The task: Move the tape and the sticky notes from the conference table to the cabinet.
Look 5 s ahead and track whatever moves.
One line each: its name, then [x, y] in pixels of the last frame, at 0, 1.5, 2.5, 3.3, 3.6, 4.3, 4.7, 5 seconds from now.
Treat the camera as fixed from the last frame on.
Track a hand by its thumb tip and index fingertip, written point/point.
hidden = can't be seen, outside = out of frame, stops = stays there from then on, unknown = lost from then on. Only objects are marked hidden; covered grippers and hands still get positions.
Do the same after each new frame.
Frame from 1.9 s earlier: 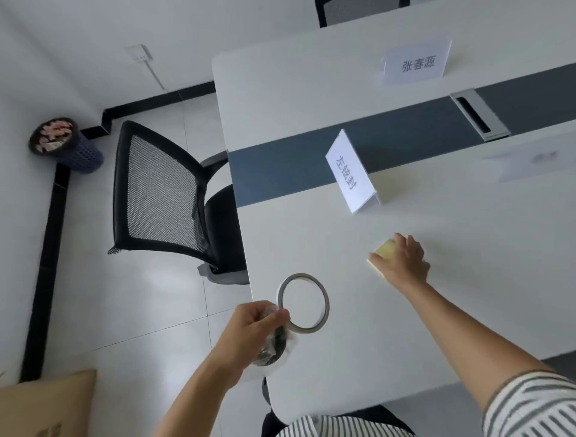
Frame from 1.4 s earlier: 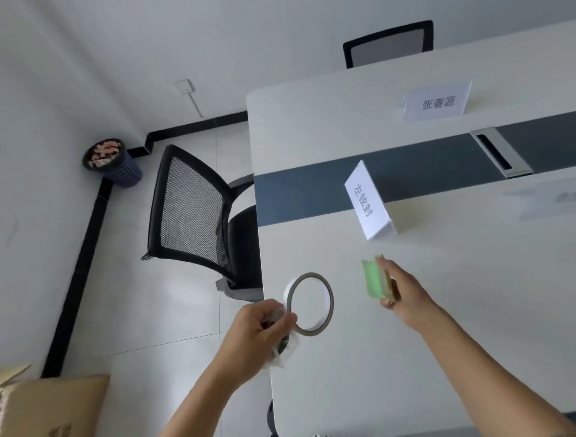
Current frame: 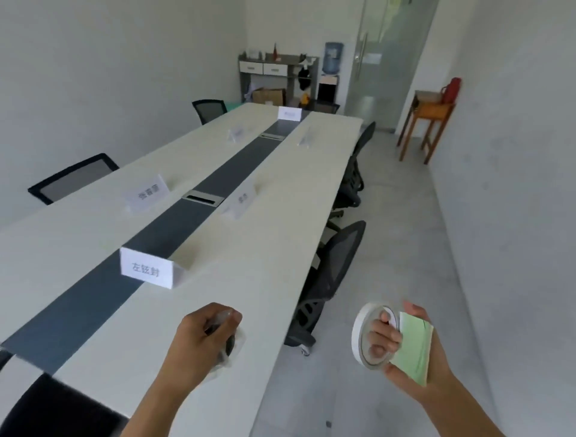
white tape roll: [375, 335] [540, 232] [488, 129] [462, 102] [448, 92] [412, 77] [379, 75] [363, 68]
black tape roll in clear plastic wrap: [222, 342] [428, 192] [424, 118] [416, 101] [405, 90] [383, 76] [356, 76] [342, 68]
yellow and green sticky note pad: [413, 348] [561, 238] [498, 130] [469, 102] [454, 92] [415, 77] [383, 75] [367, 69]
left hand: [236, 316]/[235, 333] [435, 180]/[435, 185] [428, 112]/[427, 116] [417, 97]/[417, 99] [406, 85]/[407, 87] [383, 72]/[383, 74] [354, 73]/[355, 74] [341, 65]/[341, 66]
right hand: [405, 303]/[387, 321] [570, 214]/[546, 228] [502, 117]/[491, 126] [470, 92]/[464, 101] [455, 84]/[449, 91] [415, 68]/[413, 78] [381, 69]/[379, 75] [365, 63]/[363, 68]

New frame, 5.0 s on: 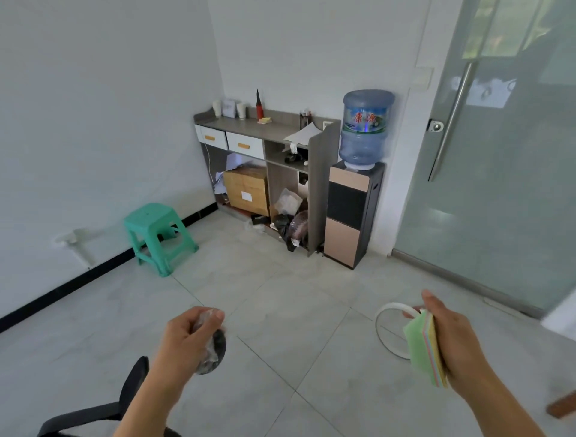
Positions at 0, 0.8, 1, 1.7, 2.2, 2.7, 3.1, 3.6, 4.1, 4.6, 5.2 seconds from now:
white tape roll: [398, 331] [271, 183] [255, 165] [252, 131] [247, 117] [261, 119] [267, 118] [280, 115] [270, 115] [269, 116] [284, 127]
black tape roll in clear plastic wrap: [211, 349] [187, 197] [179, 176] [198, 126] [204, 119] [227, 113] [250, 113] [249, 118] [249, 122] [253, 124] [273, 118]
yellow and green sticky note pad: [427, 348] [283, 185] [265, 168] [259, 134] [252, 120] [264, 121] [269, 121] [277, 121] [265, 118] stops
left hand: [222, 310]/[226, 320] [187, 187]/[190, 191] [181, 168]/[183, 174] [201, 122]/[202, 124] [208, 115]/[209, 116] [232, 107]/[231, 112] [253, 110]/[253, 111] [261, 126]/[264, 126] [250, 122]/[253, 122] [254, 123]/[259, 123] [271, 119]/[277, 114]
right hand: [420, 293]/[402, 318] [273, 160]/[272, 177] [254, 143]/[256, 161] [251, 113]/[256, 131] [245, 101]/[250, 118] [263, 106]/[262, 116] [272, 111]/[269, 113] [281, 110]/[279, 114] [264, 111]/[266, 113] [262, 111]/[265, 117] [276, 131]/[279, 128]

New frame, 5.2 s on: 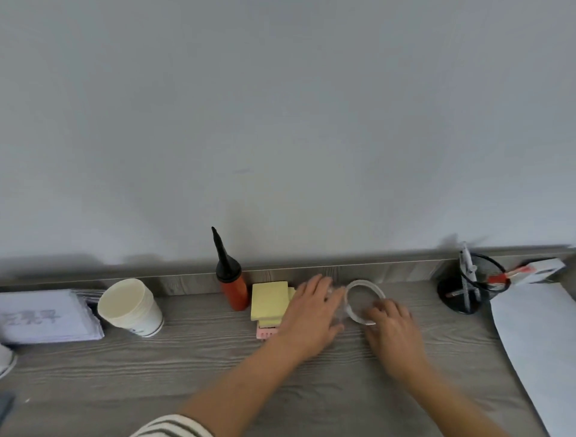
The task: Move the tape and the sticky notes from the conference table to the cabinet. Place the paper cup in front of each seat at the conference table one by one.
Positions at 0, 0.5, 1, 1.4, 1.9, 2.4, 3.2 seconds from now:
black tape roll in clear plastic wrap: [337, 306] [321, 295] [319, 300] stops
stack of paper cups: [131, 308] [131, 308] [131, 308] [133, 306] [158, 304] outside outside
left hand: [343, 321]/[341, 283] [307, 333]/[318, 312] [180, 345]/[157, 328] [150, 325]/[109, 303] [168, 327]/[153, 281] outside unknown
right hand: [367, 345]/[367, 327] [365, 317]/[366, 325] [284, 354]/[280, 340] [202, 390]/[217, 365] [213, 379]/[223, 363] outside unknown

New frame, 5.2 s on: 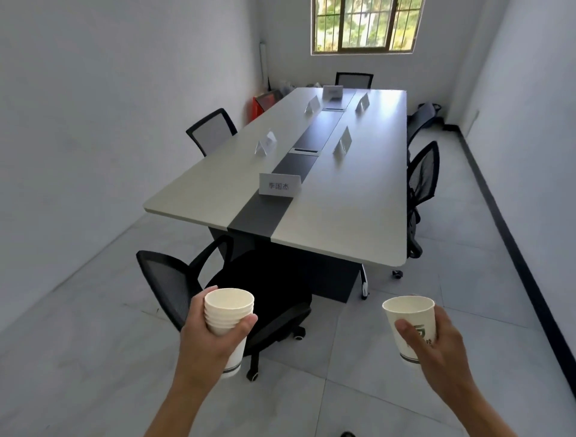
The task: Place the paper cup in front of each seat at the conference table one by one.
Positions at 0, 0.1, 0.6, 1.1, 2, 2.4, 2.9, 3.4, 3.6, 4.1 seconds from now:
stack of paper cups: [229, 329] [243, 287] [241, 206] [249, 171] [256, 165] [260, 156] [306, 162] [409, 187] [470, 208] [559, 205]
white paper cup: [410, 328] [398, 284] [336, 198] [321, 165] [312, 177] stops
white paper cup: hidden hidden hidden hidden hidden hidden hidden [432, 186] [499, 196] outside
left hand: [255, 323]/[225, 289] [271, 279]/[239, 254] [259, 199]/[237, 191] [260, 168]/[245, 158] [267, 163]/[251, 161] [272, 158]/[261, 153] [313, 175]/[310, 152] [419, 204]/[425, 180] [483, 224]/[486, 204] [571, 218]/[571, 201]
right hand: [403, 327]/[406, 306] [392, 278]/[395, 267] [328, 190]/[335, 195] [313, 156]/[321, 162] [305, 178]/[315, 174] [312, 170]/[317, 168] [316, 160]/[318, 162] [447, 183]/[442, 189] [515, 199]/[506, 199] outside

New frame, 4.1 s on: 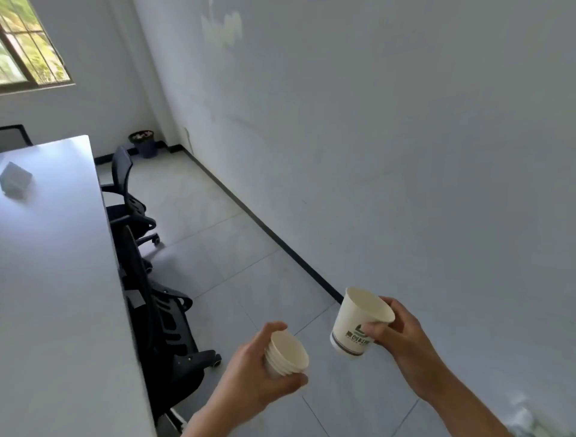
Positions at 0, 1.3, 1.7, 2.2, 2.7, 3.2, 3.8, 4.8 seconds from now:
stack of paper cups: [284, 356] [193, 159] [160, 140] [116, 141] [52, 172] [19, 195] [8, 204] [24, 165]
white paper cup: [360, 321] [251, 133] [208, 118] [141, 124] [62, 150] outside outside outside
left hand: [308, 381]/[291, 331] [204, 150]/[184, 155] [168, 132]/[150, 138] [122, 134]/[100, 143] [54, 161]/[30, 180] [16, 186]/outside [2, 194]/outside [44, 161]/[12, 164]
right hand: [363, 335]/[361, 306] [245, 130]/[247, 131] [202, 114]/[205, 118] [138, 123]/[136, 124] [59, 148]/[56, 153] outside outside [31, 165]/[33, 164]

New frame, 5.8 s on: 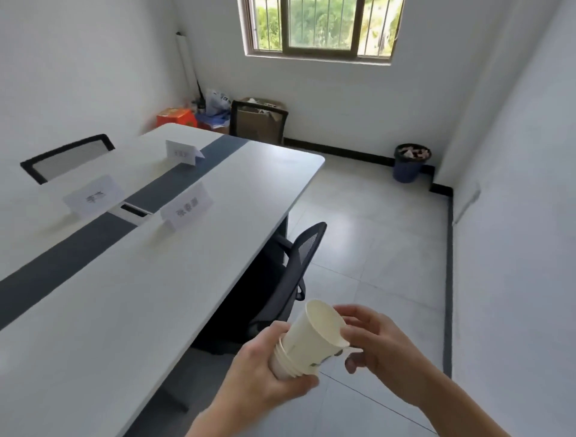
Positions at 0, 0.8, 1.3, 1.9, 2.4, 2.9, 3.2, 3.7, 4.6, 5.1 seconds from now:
stack of paper cups: [286, 360] [390, 173] [387, 134] [321, 107] [288, 111] [266, 132] [239, 153] [233, 178] [278, 111] [328, 99]
white paper cup: [315, 335] [484, 178] [464, 122] [376, 90] [309, 99] [260, 113] [220, 143] [206, 173] [211, 170] [211, 170]
left hand: [313, 381]/[303, 337] [406, 176]/[394, 163] [402, 129]/[382, 128] [330, 99]/[312, 104] [292, 101]/[274, 112] [265, 122]/[250, 137] [238, 142]/[223, 159] [231, 167]/[219, 187] [290, 111]/[272, 108] [339, 99]/[329, 96]
right hand: [336, 337]/[323, 322] [493, 168]/[473, 176] [459, 121]/[455, 133] [370, 94]/[370, 97] [307, 108]/[304, 103] [258, 115]/[252, 121] [222, 151]/[214, 147] [211, 181]/[205, 175] [278, 115]/[280, 116] [337, 92]/[335, 96]

